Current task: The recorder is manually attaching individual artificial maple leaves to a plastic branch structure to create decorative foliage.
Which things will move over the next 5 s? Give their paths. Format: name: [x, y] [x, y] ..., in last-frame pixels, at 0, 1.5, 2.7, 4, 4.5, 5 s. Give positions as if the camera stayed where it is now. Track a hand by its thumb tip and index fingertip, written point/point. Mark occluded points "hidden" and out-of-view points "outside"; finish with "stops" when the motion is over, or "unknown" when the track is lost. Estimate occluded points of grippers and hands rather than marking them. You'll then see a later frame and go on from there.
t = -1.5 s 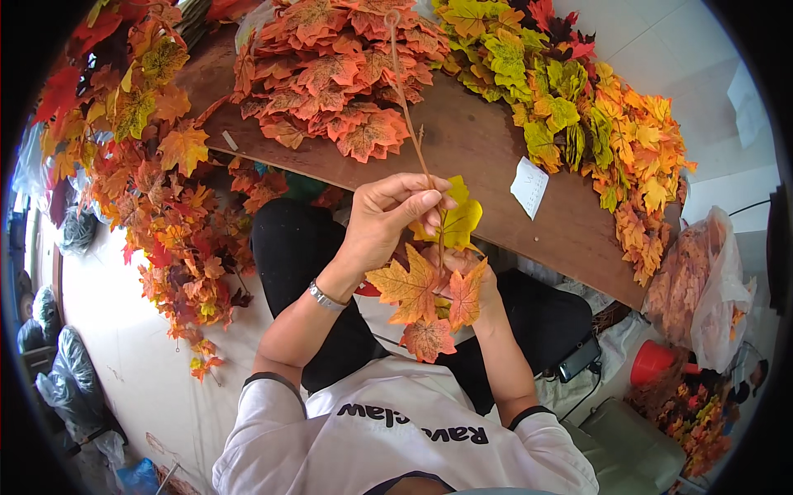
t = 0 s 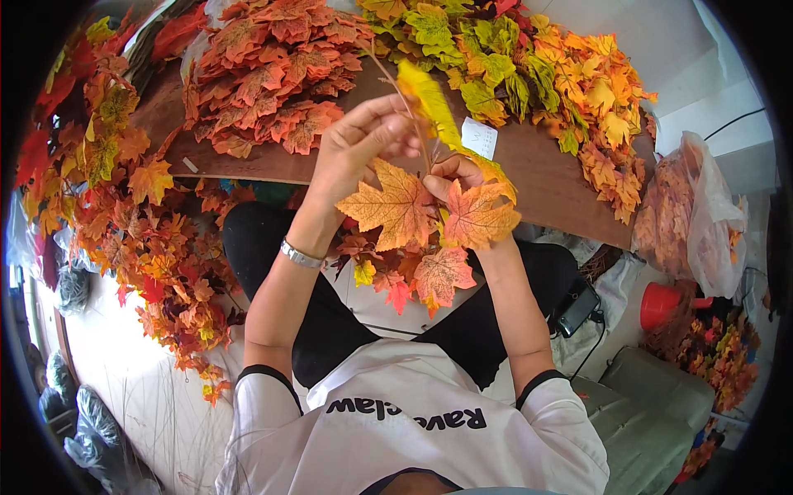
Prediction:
artificial maple branch with multicolored leaves: [431, 198] [453, 174] [447, 190] [402, 182] [384, 178] [392, 187]
left hand: [395, 119]/[408, 102] [410, 162]/[418, 151] [420, 218]/[433, 203] [391, 189]/[405, 185] [374, 173]/[394, 166] [374, 163]/[401, 157]
right hand: [426, 184]/[432, 180] [495, 109]/[477, 90] [528, 55]/[501, 28] [435, 53]/[424, 45] [449, 71]/[446, 62] [415, 198]/[409, 190]

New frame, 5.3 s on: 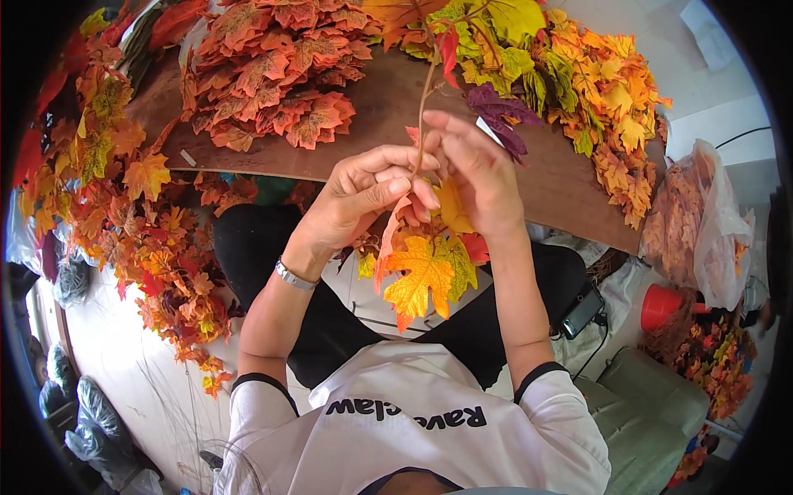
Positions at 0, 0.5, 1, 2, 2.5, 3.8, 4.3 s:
artificial maple branch with multicolored leaves: [416, 186] [416, 179] [415, 167] [418, 174] [390, 173] [401, 176] [401, 175]
left hand: [404, 176]/[432, 164] [416, 175]/[417, 186] [405, 171]/[396, 158] [421, 184]/[417, 176] [377, 150]/[393, 152] [396, 161]/[406, 150] [400, 163]/[401, 157]
right hand: [453, 139]/[430, 125] [431, 121]/[420, 109] [418, 124]/[426, 124] [439, 126]/[431, 128] [497, 141]/[484, 160] [435, 152]/[419, 159] [439, 155]/[425, 163]

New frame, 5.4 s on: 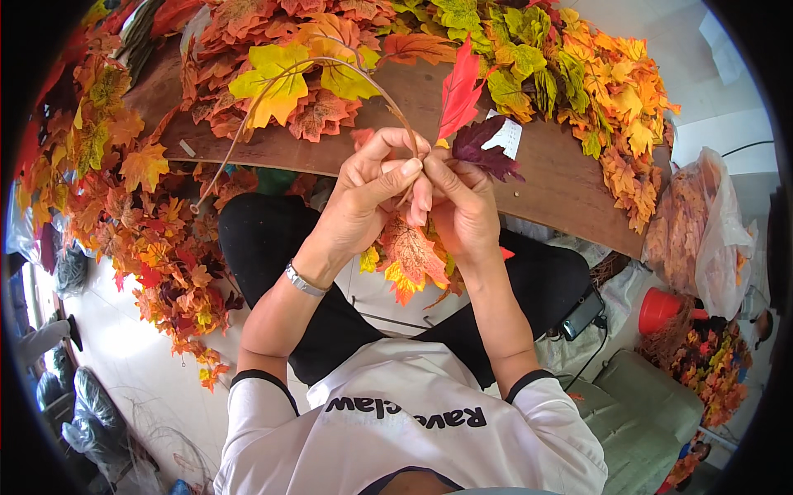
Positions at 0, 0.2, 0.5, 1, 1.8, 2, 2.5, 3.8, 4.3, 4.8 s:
artificial maple branch with multicolored leaves: [414, 171] [418, 171] [419, 168] [417, 172] [405, 211] [407, 208] [413, 203] [417, 182] [417, 184] [422, 185]
left hand: [414, 161]/[423, 150] [419, 167]/[427, 153] [423, 162]/[427, 159] [406, 160]/[420, 149] [418, 231]/[424, 237] [421, 234]/[449, 210] [418, 245]/[420, 254] [411, 177]/[403, 168] stops
right hand: [439, 163]/[421, 170] [443, 172]/[426, 181] [438, 174]/[426, 179] [439, 186]/[431, 187] [423, 166]/[405, 167] [444, 181]/[415, 134] [466, 78]/[464, 75] [440, 153]/[427, 147] [435, 174]/[423, 168] [436, 177]/[429, 158]

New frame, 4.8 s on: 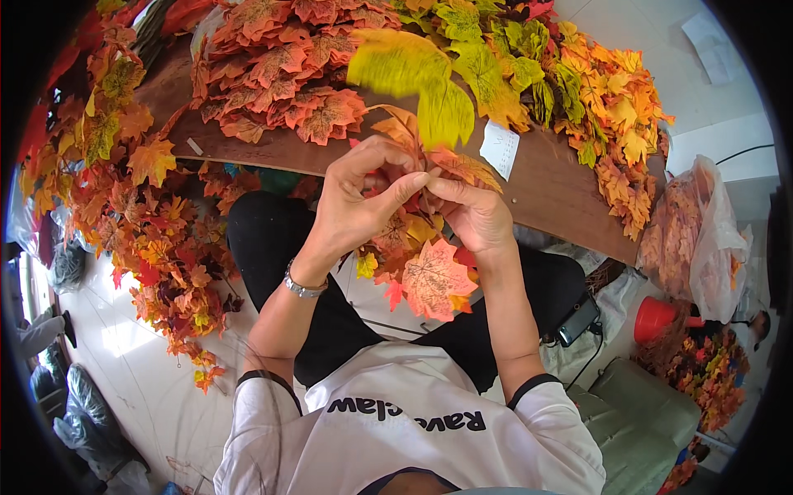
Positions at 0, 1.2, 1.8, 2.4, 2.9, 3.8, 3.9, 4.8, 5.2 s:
left hand: [415, 177]/[411, 169] [438, 204]/[428, 206] [433, 201]/[423, 204] [421, 184]/[413, 185] [423, 190]/[416, 194] [423, 190]/[416, 193] [424, 187]/[416, 193] [419, 182]/[419, 189] [419, 182]/[418, 190]
right hand: [440, 181]/[433, 163] [451, 136]/[446, 132] [475, 106]/[477, 93] [451, 164]/[446, 152] [450, 165]/[442, 160] [447, 176]/[442, 162] [446, 173]/[444, 157] [451, 179]/[448, 162] [447, 190]/[437, 179]

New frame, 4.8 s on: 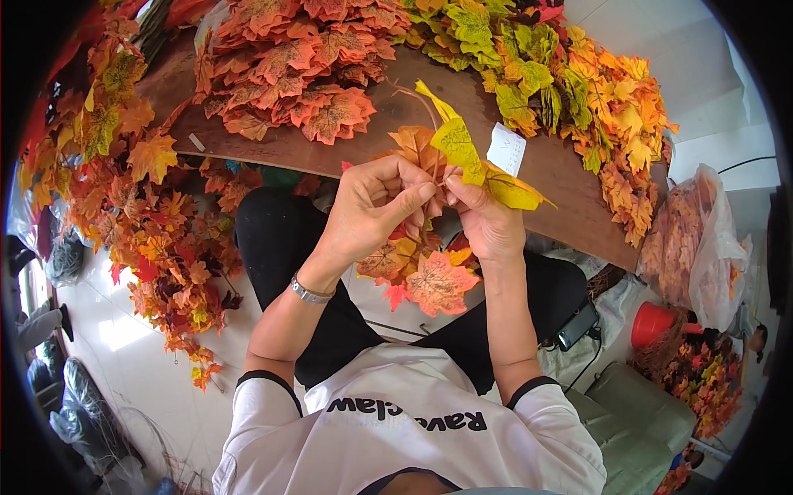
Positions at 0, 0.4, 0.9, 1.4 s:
artificial maple branch with multicolored leaves: [436, 196] [433, 198] [437, 206] [416, 224]
left hand: [429, 186]/[429, 193] [429, 187]/[428, 194] [423, 197]/[432, 185] [419, 200]/[425, 160]
right hand: [461, 184]/[458, 167] [457, 195]/[447, 183] [468, 206]/[454, 183] [429, 233]/[437, 210]

